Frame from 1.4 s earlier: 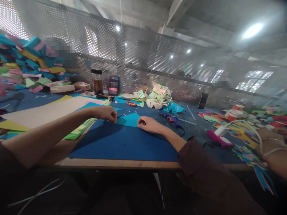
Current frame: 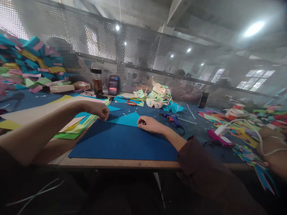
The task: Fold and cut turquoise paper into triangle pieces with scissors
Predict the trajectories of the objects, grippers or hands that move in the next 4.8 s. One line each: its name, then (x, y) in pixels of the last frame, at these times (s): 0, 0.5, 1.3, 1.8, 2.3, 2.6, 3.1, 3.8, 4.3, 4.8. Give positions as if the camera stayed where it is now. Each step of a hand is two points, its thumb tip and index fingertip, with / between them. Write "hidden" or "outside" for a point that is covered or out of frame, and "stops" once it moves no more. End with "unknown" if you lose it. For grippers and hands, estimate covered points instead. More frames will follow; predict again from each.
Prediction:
left hand: (103, 120)/(104, 121) (101, 120)/(101, 121) (121, 124)/(124, 124) (125, 121)/(125, 122) (125, 124)/(126, 126) (125, 124)/(125, 125) (125, 124)/(123, 125) (125, 124)/(122, 125) stops
right hand: (139, 126)/(138, 126) (140, 126)/(139, 126) (138, 126)/(139, 127) (137, 124)/(139, 124) (138, 127)/(139, 127) (139, 127)/(139, 127) (141, 126)/(142, 126) (142, 126)/(144, 127) stops

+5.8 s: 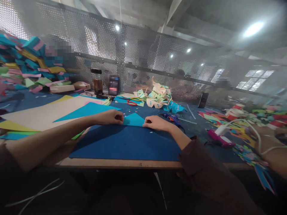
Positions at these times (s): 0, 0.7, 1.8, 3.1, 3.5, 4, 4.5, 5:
left hand: (124, 124)/(121, 124) (122, 125)/(119, 124) (116, 123)/(122, 125) unknown

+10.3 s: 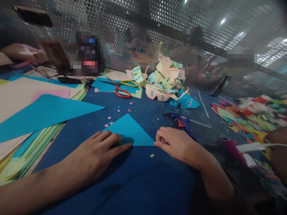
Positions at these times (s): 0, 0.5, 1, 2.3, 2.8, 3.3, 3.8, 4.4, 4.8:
left hand: (115, 150)/(132, 146) (114, 150)/(132, 146) (114, 150)/(132, 146) (115, 149)/(129, 147) (124, 142)/(127, 146) (124, 142)/(122, 145) (122, 143)/(121, 145) (120, 143)/(119, 145) (119, 143)/(118, 146)
right hand: (156, 143)/(161, 145) (161, 142)/(165, 145) (165, 142)/(159, 142) (140, 144)/(139, 146) (137, 142)/(139, 144) stops

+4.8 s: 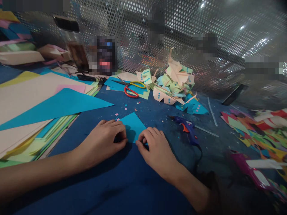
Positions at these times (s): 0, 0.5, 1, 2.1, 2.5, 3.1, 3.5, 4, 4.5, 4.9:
left hand: (123, 139)/(122, 141) (122, 138)/(120, 141) (119, 138)/(117, 141) (113, 136)/(109, 139) (109, 136)/(106, 138) (104, 135)/(101, 137) (103, 135)/(99, 137) (96, 132)/(94, 137) (90, 131)/(87, 135) (85, 129)/(84, 134)

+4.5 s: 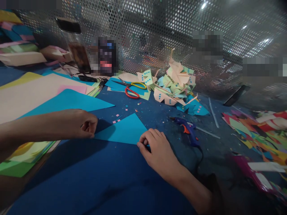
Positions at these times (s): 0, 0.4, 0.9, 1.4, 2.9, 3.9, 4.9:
left hand: (91, 131)/(89, 136) (86, 129)/(85, 135) (121, 144)/(129, 148) (121, 144)/(134, 146) (121, 144)/(133, 144) (121, 143)/(133, 145) (103, 135)/(104, 138)
right hand: (141, 143)/(142, 145) (141, 142)/(142, 145) (140, 142)/(142, 145) (143, 142)/(145, 145) (161, 145)/(163, 148) (170, 142)/(171, 145) (146, 147)/(148, 151)

